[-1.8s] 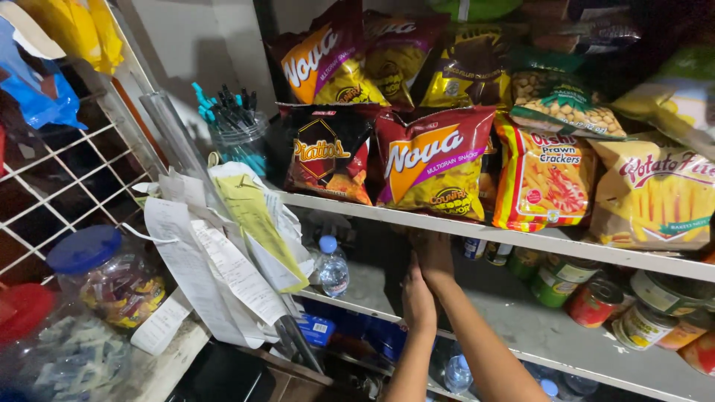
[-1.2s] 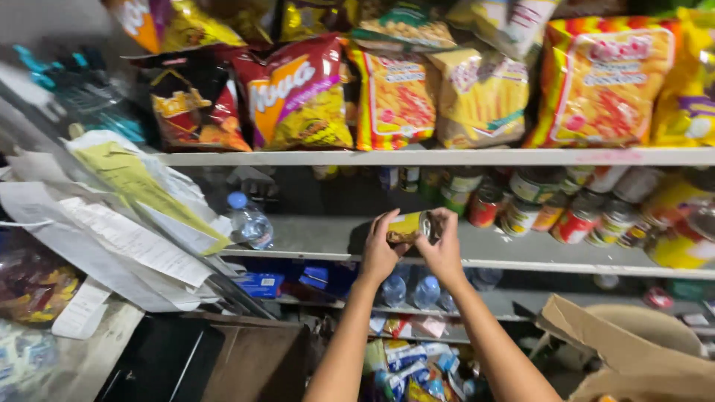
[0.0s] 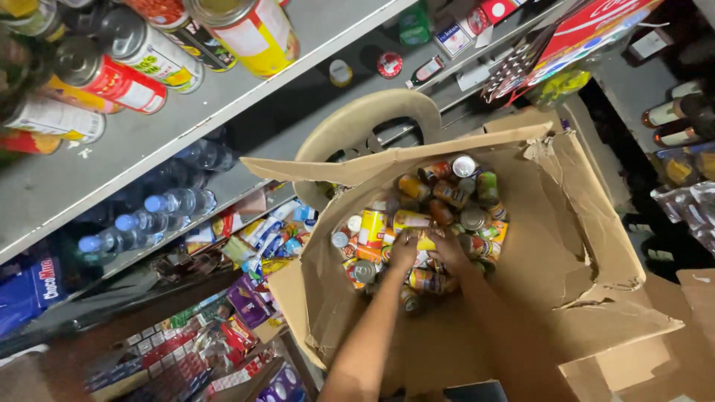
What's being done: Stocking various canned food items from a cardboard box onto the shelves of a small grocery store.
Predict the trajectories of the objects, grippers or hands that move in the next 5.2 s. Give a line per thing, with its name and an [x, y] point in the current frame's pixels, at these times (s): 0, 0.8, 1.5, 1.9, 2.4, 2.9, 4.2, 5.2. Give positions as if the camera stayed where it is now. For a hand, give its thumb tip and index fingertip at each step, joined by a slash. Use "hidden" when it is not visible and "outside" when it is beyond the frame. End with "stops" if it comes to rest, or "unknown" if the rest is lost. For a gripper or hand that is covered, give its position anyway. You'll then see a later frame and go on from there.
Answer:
yellow can with white panel: [421, 239] hidden hidden hidden hidden hidden [407, 226] [407, 226]
wide can with stickered silver lid: outside outside outside outside [0, 179] [11, 220] [444, 254] hidden
left hand: [416, 234]/[416, 233] [413, 226]/[414, 211] [176, 253]/[173, 230] outside outside outside [459, 271]/[452, 246] [376, 240]/[374, 222]
right hand: [428, 234]/[432, 221] [417, 229]/[418, 213] [188, 257]/[171, 235] outside outside [14, 238]/[6, 196] [450, 244]/[446, 237] [381, 232]/[377, 222]

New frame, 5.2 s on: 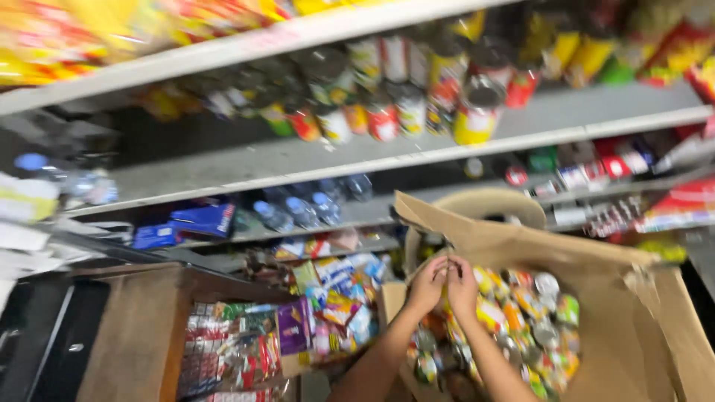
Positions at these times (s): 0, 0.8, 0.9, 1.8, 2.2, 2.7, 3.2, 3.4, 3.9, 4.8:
green and yellow can: [222, 132] [222, 132] [222, 132] [227, 150] [232, 152] [349, 217] [468, 296] [461, 318] [433, 321] hidden
left hand: [444, 271]/[447, 257] [243, 185]/[236, 169] [229, 176]/[220, 157] [235, 172]/[221, 147] [238, 166]/[228, 140] [339, 217]/[342, 187] [465, 279]/[463, 280] [460, 300]/[454, 299] [433, 318]/[418, 313] [375, 257]/[379, 241]
right hand: [453, 265]/[452, 257] [251, 180]/[248, 163] [236, 170]/[231, 145] [225, 163]/[231, 142] [231, 177]/[231, 143] [361, 228]/[375, 196] [481, 288]/[484, 286] [463, 304]/[467, 304] [440, 338]/[446, 320] [380, 256]/[384, 245]

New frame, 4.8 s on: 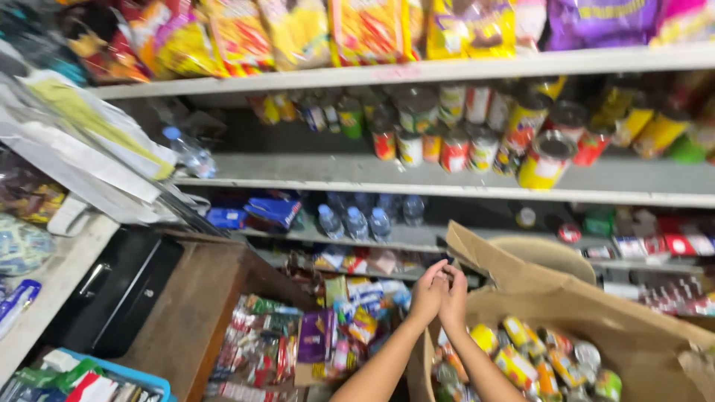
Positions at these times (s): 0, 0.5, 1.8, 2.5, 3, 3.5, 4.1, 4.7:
small red can: [383, 141] [383, 141] [381, 153] [548, 318] [471, 343] [462, 328] hidden hidden
left hand: [440, 276]/[445, 262] [371, 173]/[367, 155] [375, 171]/[377, 140] [537, 315]/[534, 291] [466, 335]/[462, 335] [468, 343]/[465, 334] [495, 286]/[497, 275] [410, 164]/[414, 146]
right hand: [443, 278]/[448, 268] [373, 174]/[379, 153] [378, 165]/[394, 145] [555, 320]/[556, 316] [474, 353]/[487, 337] [477, 357]/[478, 341] [504, 291]/[505, 281] [412, 168]/[421, 147]

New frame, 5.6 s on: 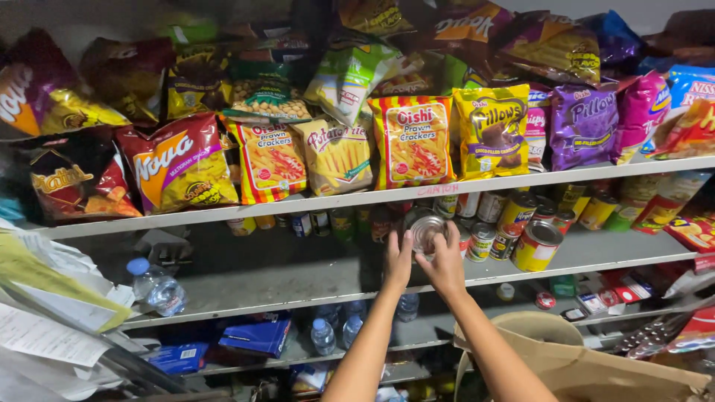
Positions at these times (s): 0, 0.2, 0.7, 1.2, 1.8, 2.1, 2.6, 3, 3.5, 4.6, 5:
wide dark green can: [428, 233] [453, 251] [584, 381] outside [601, 391] stops
white and yellow-green can: [418, 234] [418, 234] [418, 234] [418, 234] [418, 234] [418, 234] [418, 234] [418, 234] [424, 255] [547, 332] outside
left hand: [408, 233]/[404, 220] [443, 243]/[437, 227] [565, 365]/[560, 359] outside outside outside [513, 346]/[510, 329] [428, 291]/[426, 275] [408, 277]/[399, 252] [551, 331]/[536, 306] [564, 400]/outside
right hand: [418, 256]/[430, 235] [442, 269]/[472, 239] [590, 376]/[578, 363] outside outside outside [520, 346]/[516, 329] [434, 289]/[434, 271] [410, 271]/[426, 254] [561, 323]/[551, 317] outside

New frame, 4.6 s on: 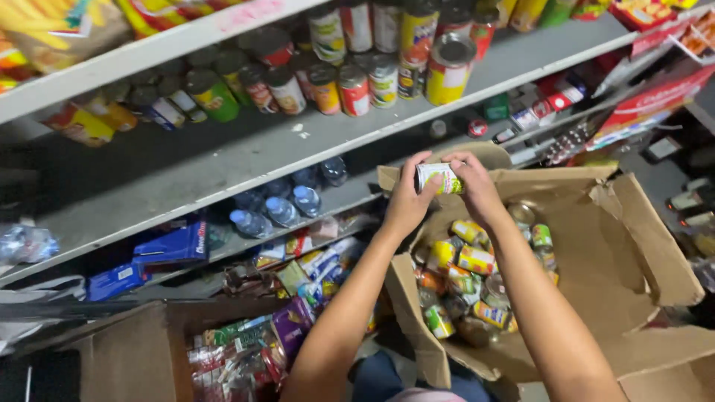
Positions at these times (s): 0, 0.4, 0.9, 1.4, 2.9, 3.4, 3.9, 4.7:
white and yellow-green can: [439, 179] [516, 230] [457, 282] [469, 284] stops
white can with red and yellow print: [286, 90] [286, 90] hidden hidden [241, 125] [266, 146] [437, 186] [504, 290]
left hand: [440, 177]/[427, 154] [478, 227]/[478, 230] [430, 285]/[432, 288] [448, 283]/[448, 279] [271, 152]/[263, 134] [304, 161]/[277, 125] [443, 192]/[433, 175] [505, 281]/[506, 281]
right hand: [455, 164]/[447, 160] [507, 227]/[498, 225] [443, 297]/[439, 288] [448, 285]/[445, 284] [265, 141]/[267, 109] [303, 135]/[318, 129] [461, 167]/[451, 169] [497, 285]/[490, 283]

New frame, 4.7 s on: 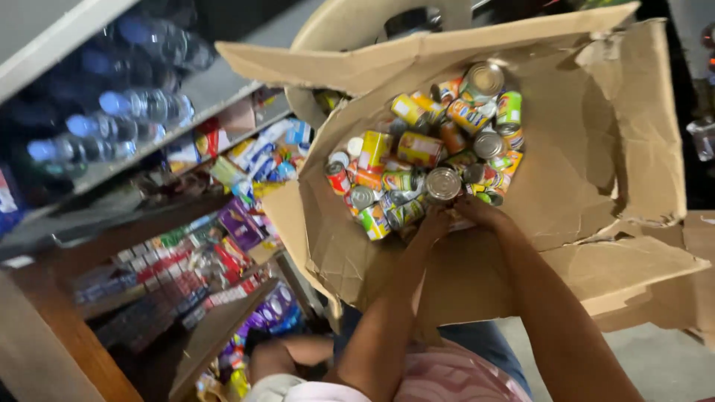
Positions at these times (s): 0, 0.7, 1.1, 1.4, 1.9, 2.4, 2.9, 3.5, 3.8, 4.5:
white can with red and yellow print: [458, 218] [465, 246] stops
small orange-red can: outside outside outside outside outside [16, 53] [147, 106] [452, 185] [469, 197] hidden
left hand: [458, 211]/[462, 209] [447, 153]/[442, 134] [318, 137]/[314, 113] [165, 122]/[158, 89] [55, 116]/[4, 66] [53, 110]/outside [152, 124]/[114, 66] [439, 176]/[433, 160] [465, 193]/[458, 173] [458, 201]/[469, 190]
right hand: [456, 207]/[450, 202] [449, 133]/[451, 133] [327, 119]/[328, 115] [168, 110]/[166, 90] [35, 56]/outside [29, 65]/[25, 41] [171, 106]/[178, 61] [458, 182]/[459, 169] [479, 191]/[474, 189] [457, 187]/[452, 187]

